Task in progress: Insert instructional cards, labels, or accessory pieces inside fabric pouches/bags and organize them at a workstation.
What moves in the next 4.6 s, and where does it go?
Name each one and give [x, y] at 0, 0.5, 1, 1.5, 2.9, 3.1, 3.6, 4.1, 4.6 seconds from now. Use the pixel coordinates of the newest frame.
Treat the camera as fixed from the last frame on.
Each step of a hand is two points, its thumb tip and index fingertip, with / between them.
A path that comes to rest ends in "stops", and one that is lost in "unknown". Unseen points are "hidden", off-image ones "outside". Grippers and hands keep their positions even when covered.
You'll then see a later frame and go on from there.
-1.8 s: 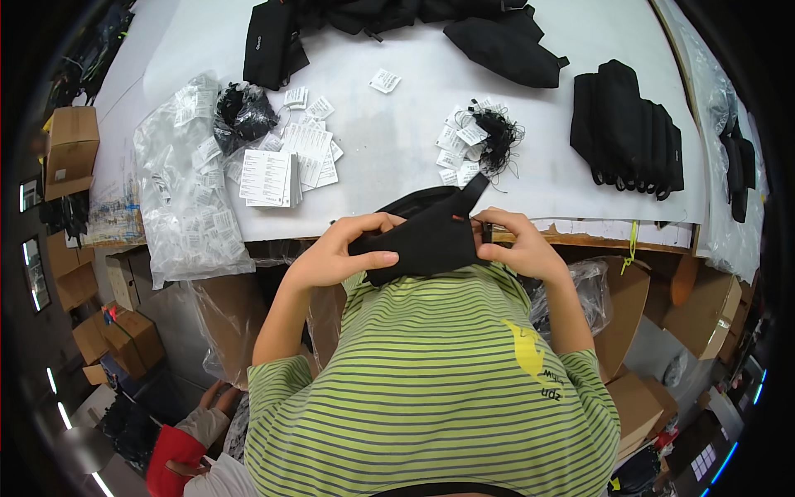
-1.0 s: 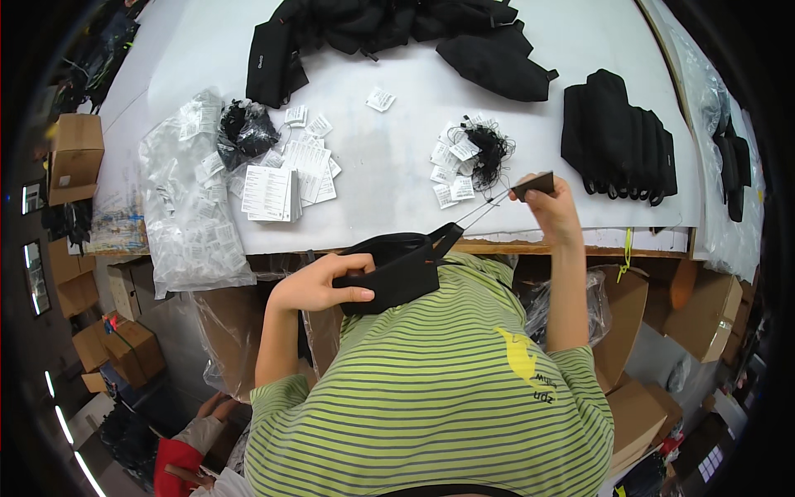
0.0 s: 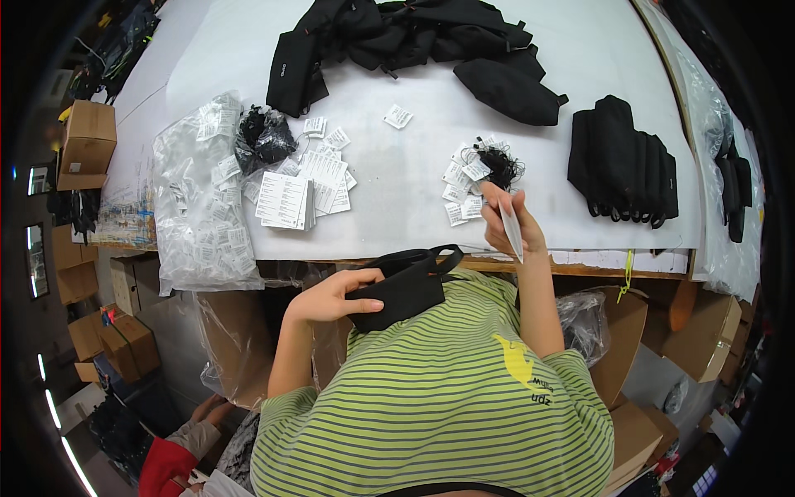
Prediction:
black zip pouch: [397, 288] [400, 287] [409, 252] [426, 251] [433, 247] [427, 248] [452, 187] [403, 167] [434, 214]
black hang tag with string: [511, 229] [475, 161] [437, 173] hidden hidden hidden hidden hidden hidden
left hand: [385, 308]/[380, 300] [388, 308]/[381, 298] [393, 279]/[388, 263] [416, 275]/[420, 260] [423, 162]/[421, 150] [398, 121]/[387, 100] [424, 176]/[414, 146] [391, 168]/[384, 153] [438, 195]/[436, 177]
right hand: [523, 191]/[499, 204] [488, 155]/[468, 163] [438, 168]/[443, 182] [439, 261]/[459, 250] [474, 277]/[470, 266] [479, 272]/[472, 263] [498, 215]/[493, 207] [458, 209]/[461, 190] [469, 155]/[478, 149]

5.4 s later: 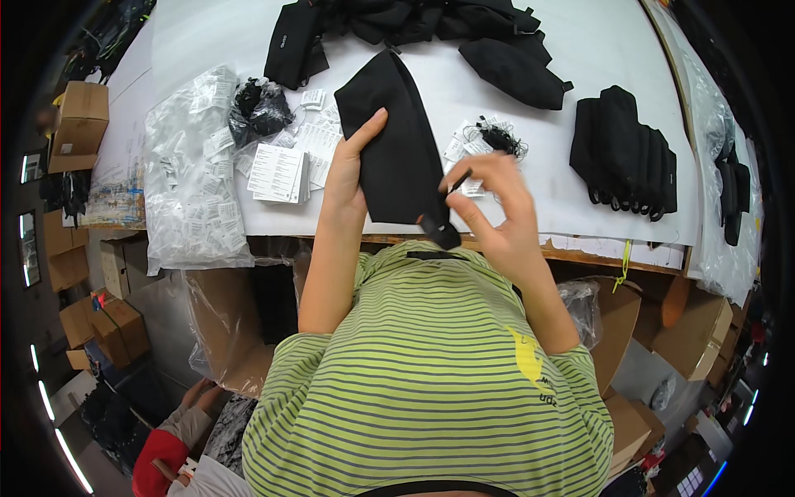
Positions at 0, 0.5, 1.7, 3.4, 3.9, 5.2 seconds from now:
black zip pouch: [395, 147] [442, 169] [615, 139] stops
black zip pouch: [289, 45] [289, 45] [289, 45] [289, 45] [289, 45] [283, 68]
black and white hang tag: hidden hidden [275, 171] [440, 213] [446, 211] [460, 203]
black tag string: hidden hidden hidden [555, 189] [477, 200] hidden
left hand: [380, 116]/[395, 115] [375, 160]/[349, 124] [268, 178]/[242, 171] [445, 223]/[443, 202] [456, 219]/[453, 203] [339, 27]/[324, 9]
right hand: [448, 204]/[458, 179] [491, 187]/[488, 133] [643, 171]/[643, 159] [553, 198]/[553, 198] [479, 212]/[482, 211] [473, 208]/[476, 211]

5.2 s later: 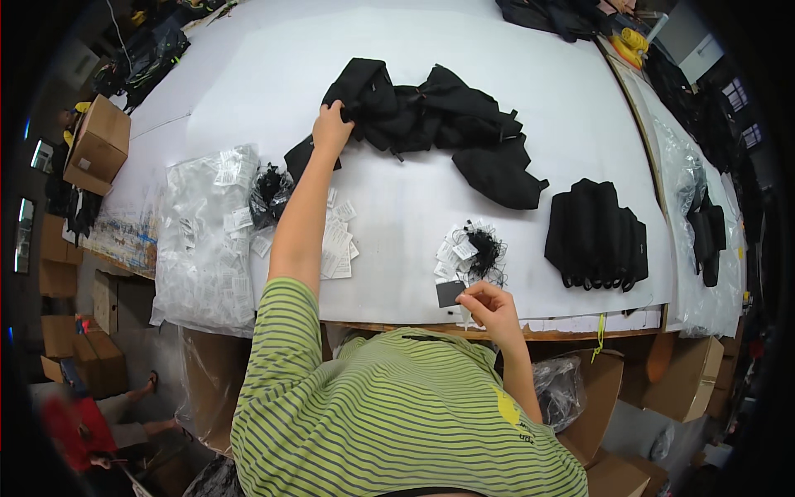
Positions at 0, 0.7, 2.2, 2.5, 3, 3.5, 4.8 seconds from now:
black zip pouch: [302, 155] [389, 235] [402, 256] [402, 256] [402, 256] [402, 256] [394, 269]
black and white hang tag: [450, 293] [457, 321] [436, 297] [439, 290] [442, 291] hidden hidden
left hand: [354, 123]/[342, 103] [415, 302]/[426, 293] [422, 313]/[420, 313] [429, 316]/[427, 318] [430, 316]/[423, 313] [429, 331]/[428, 322] [458, 368]/[451, 359]
right hand: [460, 298]/[463, 300] [459, 298]/[462, 301] [449, 301]/[449, 293] [442, 311]/[445, 300] [442, 313]/[446, 304] [433, 331]/[437, 322] [405, 305]/[408, 281]

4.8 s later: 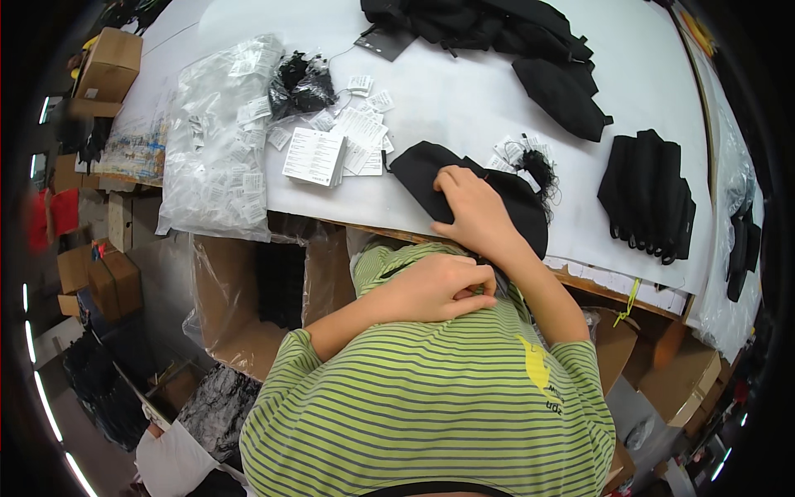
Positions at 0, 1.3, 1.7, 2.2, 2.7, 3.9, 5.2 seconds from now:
black zip pouch: [429, 176] [439, 218] [426, 243] [438, 262] [450, 269] [455, 223] [483, 208]
black and white hang tag: hidden [510, 269] [504, 243] [601, 212] [556, 168] hidden hidden
left hand: [489, 304]/[482, 292] [424, 230]/[429, 214] [414, 254]/[409, 242] [416, 272]/[412, 266] [431, 279]/[427, 266] [361, 84]/[360, 76] [497, 184]/[495, 175]
right hand: [436, 219]/[443, 192] [469, 211]/[468, 209] [490, 265]/[491, 218] [598, 211]/[594, 210] [571, 159]/[550, 175] [481, 252]/[496, 241] [539, 158]/[534, 152]

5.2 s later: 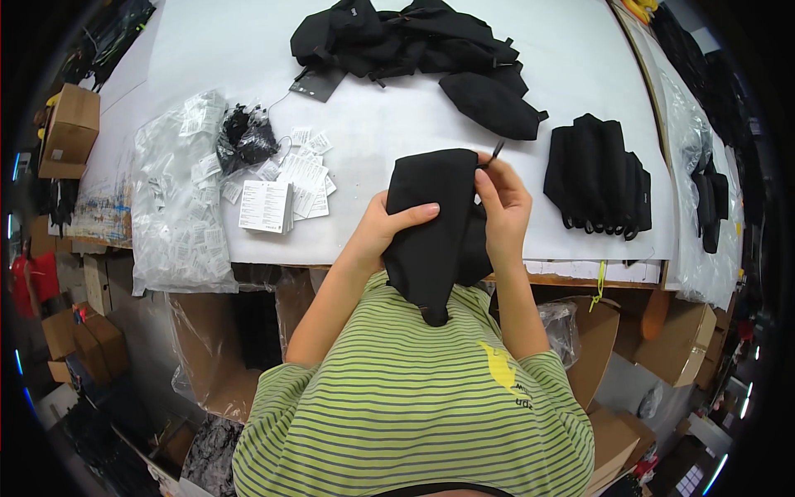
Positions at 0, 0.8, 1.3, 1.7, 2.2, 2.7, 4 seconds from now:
black zip pouch: [430, 230] [380, 180] [403, 222] [405, 226] [423, 198] [432, 244] [586, 170]
black and white hang tag: [263, 205] [263, 205] [263, 205] [263, 205] [263, 205] [263, 205] [293, 206]
left hand: [434, 206]/[435, 198] [372, 149]/[387, 151] [411, 197]/[407, 186] [414, 202]/[408, 188] [374, 184]/[357, 155] [385, 232]/[396, 212] [282, 192]/[274, 203]
right hand: [474, 173]/[469, 168] [430, 250]/[435, 234] [454, 209]/[458, 169] [464, 184]/[467, 154] [450, 233]/[443, 195] [493, 253]/[486, 232] [451, 172]/[451, 168]

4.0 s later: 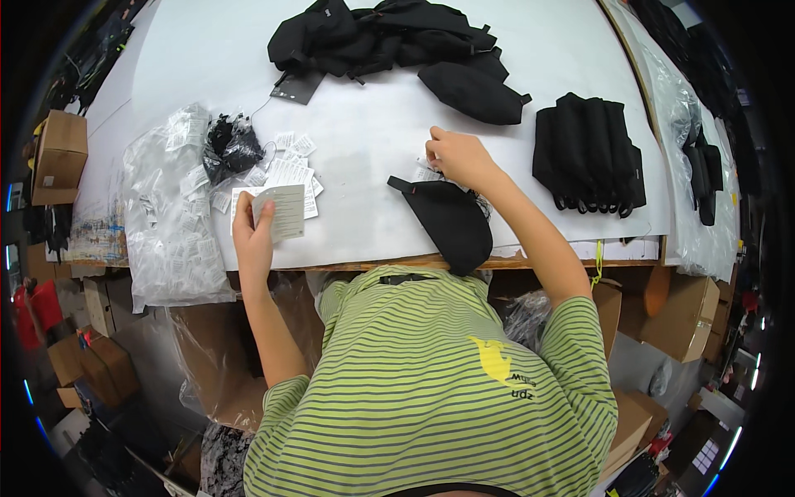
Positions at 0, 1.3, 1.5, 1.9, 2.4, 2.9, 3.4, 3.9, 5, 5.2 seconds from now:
black zip pouch: [452, 224] [452, 224] [452, 224] [452, 224] [452, 224] [452, 224] [452, 224] [452, 224] [446, 235] [432, 225]
black and white hang tag: [281, 211] [351, 220] [355, 210] [375, 201] [357, 178] [377, 203] [378, 200] [388, 209] [430, 211] [436, 208]
black tag string: hidden [442, 165] [445, 147] [442, 140] [429, 170] [398, 189] [404, 197] [409, 193] hidden hidden
left hand: [268, 198]/[262, 210] [345, 202]/[334, 207] [368, 197]/[346, 180] [402, 208]/[381, 176] [387, 175]/[382, 159] [395, 200]/[396, 183] [396, 199]/[385, 183] [399, 206]/[388, 206] [382, 193]/[386, 180] [391, 193]/[402, 177]
right hand: [436, 162]/[436, 158] [439, 154]/[441, 154] [451, 143]/[450, 145] [453, 131]/[449, 133] [445, 168]/[447, 171] [401, 199]/[390, 181] [409, 207]/[414, 206] [412, 200]/[420, 193] [445, 206]/[445, 208] [451, 205]/[454, 205]

